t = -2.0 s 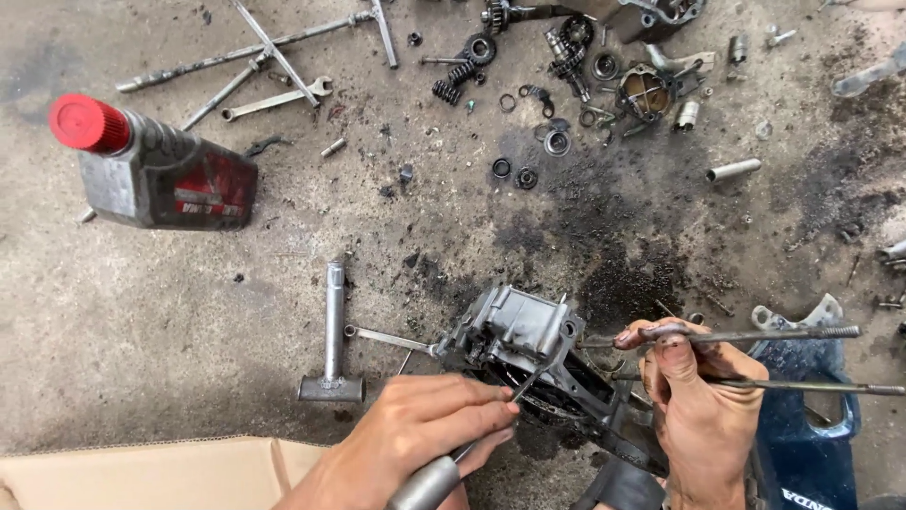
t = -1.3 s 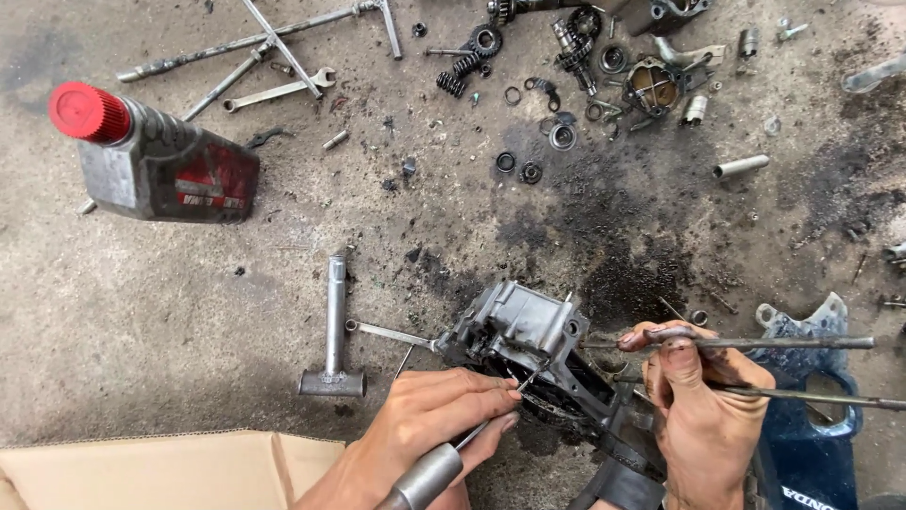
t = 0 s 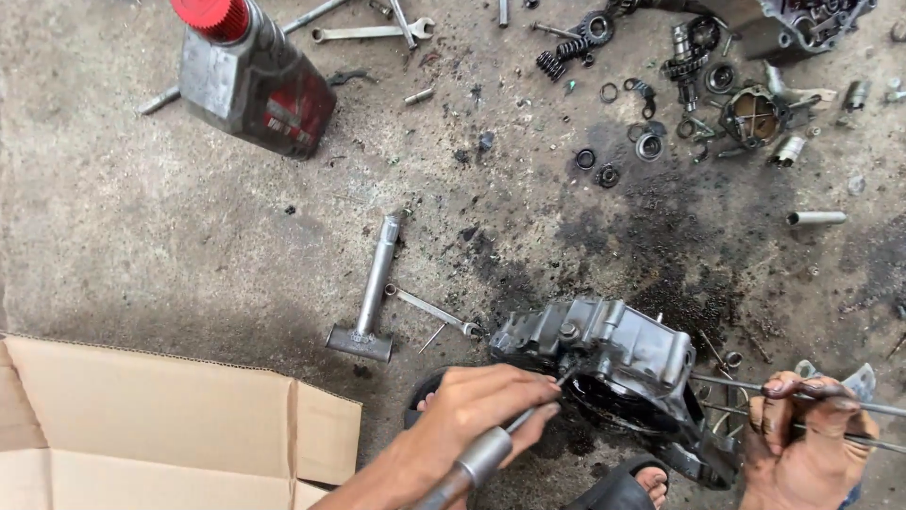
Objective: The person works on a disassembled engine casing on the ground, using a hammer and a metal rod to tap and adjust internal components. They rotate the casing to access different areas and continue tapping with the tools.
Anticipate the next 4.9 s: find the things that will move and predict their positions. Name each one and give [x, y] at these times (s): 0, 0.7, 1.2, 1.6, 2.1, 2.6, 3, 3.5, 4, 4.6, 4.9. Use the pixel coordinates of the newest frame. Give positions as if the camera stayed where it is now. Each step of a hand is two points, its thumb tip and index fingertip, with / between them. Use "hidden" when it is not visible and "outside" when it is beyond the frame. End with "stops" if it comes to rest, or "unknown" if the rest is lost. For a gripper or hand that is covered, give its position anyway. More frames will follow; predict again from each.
long-handled metal scraper chisel: [484, 453] [531, 467] [514, 459] [483, 445] [500, 438] [500, 444] [505, 450] [497, 439] [489, 433] [421, 354] [470, 384]
left hand: [554, 410]/[560, 399] [576, 413]/[573, 394] [573, 406]/[572, 389] [554, 393]/[558, 385] [573, 397]/[581, 384] [554, 399]/[572, 390] [562, 388]/[569, 390] [548, 379]/[563, 378] [542, 377]/[558, 373] [517, 372]/[526, 362] [552, 380]/[561, 368]

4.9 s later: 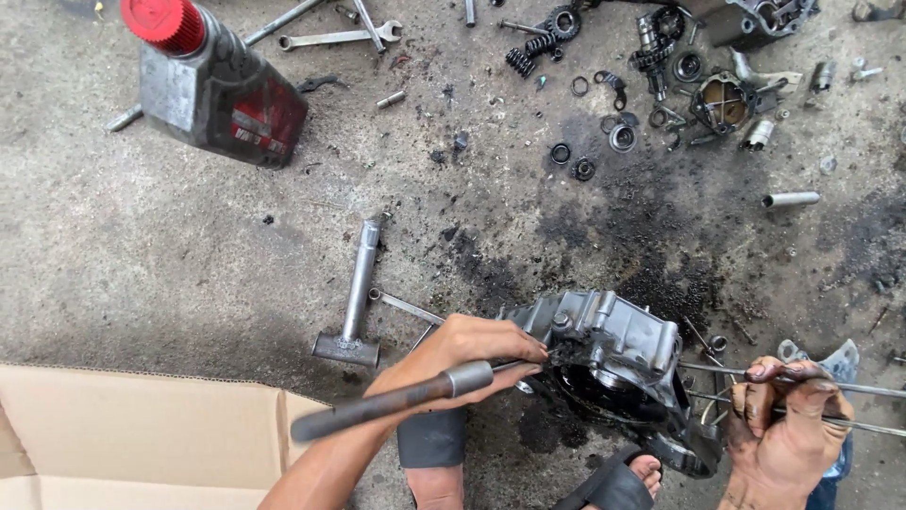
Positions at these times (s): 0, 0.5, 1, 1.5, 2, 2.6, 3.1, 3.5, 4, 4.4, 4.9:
grey engine crankcase half with long studs: [606, 368] [609, 362] [606, 362] [606, 359] [607, 362] [612, 367] [612, 370] [608, 369] [607, 367] [610, 365] [624, 362]
long-handled metal scraper chisel: [453, 382] [436, 416] [462, 440] [476, 428] [445, 401] [398, 415] [445, 410] [435, 401] [426, 404] [419, 401] [432, 431]
left hand: [534, 373]/[542, 361] [504, 371]/[503, 366] [509, 384]/[509, 366] [516, 388]/[522, 360] [495, 355]/[501, 352] [461, 374]/[462, 359] [497, 360]/[501, 351] [480, 353]/[485, 346] [474, 356]/[478, 347] [474, 349]/[477, 341] [476, 377]/[479, 367]
right hand: [815, 381]/[786, 367] [830, 371]/[803, 361] [827, 370]/[798, 359] [828, 370]/[800, 357] [826, 365]/[797, 357] [840, 371]/[810, 379] [842, 375]/[813, 378] [839, 377]/[811, 381] [839, 374]/[810, 384] [838, 370]/[812, 375] [839, 348]/[812, 358]

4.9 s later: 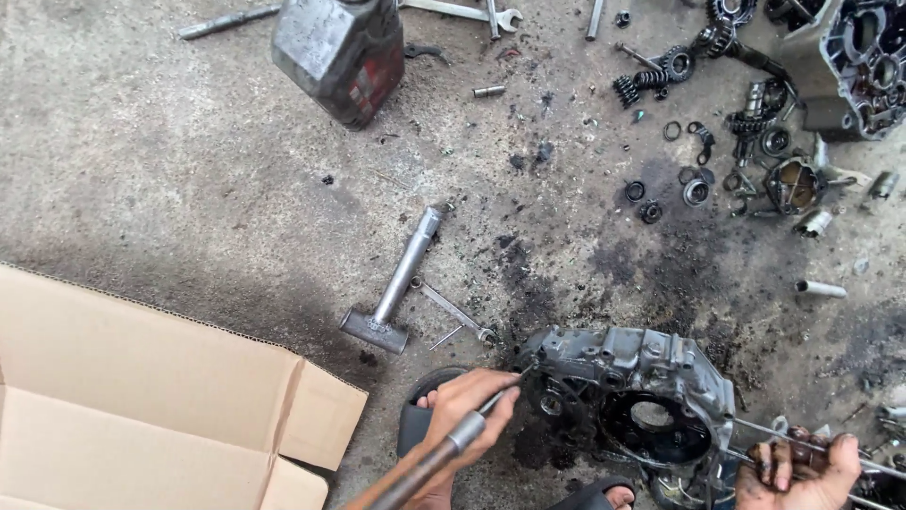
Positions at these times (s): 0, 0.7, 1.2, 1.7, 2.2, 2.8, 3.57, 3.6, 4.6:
long-handled metal scraper chisel: [462, 435] [482, 368] [502, 404] [444, 358] [468, 355] [450, 360] [498, 389] [503, 396] [437, 331]
left hand: [516, 392]/[520, 382] [531, 355]/[525, 364] [521, 371]/[524, 390] [511, 347]/[516, 347] [523, 354]/[522, 351] [518, 356]/[520, 355] [506, 360]/[518, 346] [497, 362]/[512, 344] [502, 315]/[503, 310]
right hand: [848, 439]/[819, 442] [853, 442]/[802, 444] [858, 441]/[819, 438] [861, 446]/[822, 440] [856, 448]/[818, 444] [854, 455]/[816, 446] [855, 439]/[794, 425] [855, 437]/[794, 422] [835, 422]/[795, 431]

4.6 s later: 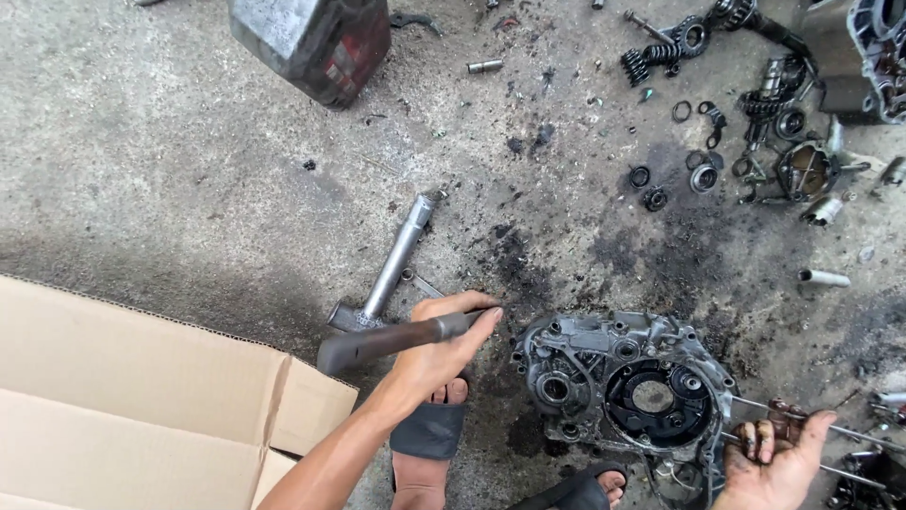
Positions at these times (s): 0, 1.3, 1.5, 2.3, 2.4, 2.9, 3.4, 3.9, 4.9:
grey engine crankcase half with long studs: [626, 387] [647, 440] [637, 379] [645, 274] [647, 281] [649, 266] [661, 294] [648, 286] [641, 283]
long-handled metal scraper chisel: [432, 330] [295, 376] [285, 377] [317, 357] [317, 359] [320, 366] [385, 320] [391, 346] [434, 370]
left hand: [500, 314]/[502, 308] [381, 321]/[386, 313] [363, 320]/[369, 314] [396, 312]/[402, 308] [401, 315]/[405, 308] [413, 316]/[418, 302] [478, 295]/[483, 273] [474, 314]/[475, 293] [498, 347]/[499, 318]
right hand: [833, 416]/[791, 423] outside/[840, 496] [822, 355]/[840, 396] outside/[898, 305] outside outside/[905, 308] outside outside/[887, 346] outside/[881, 362]

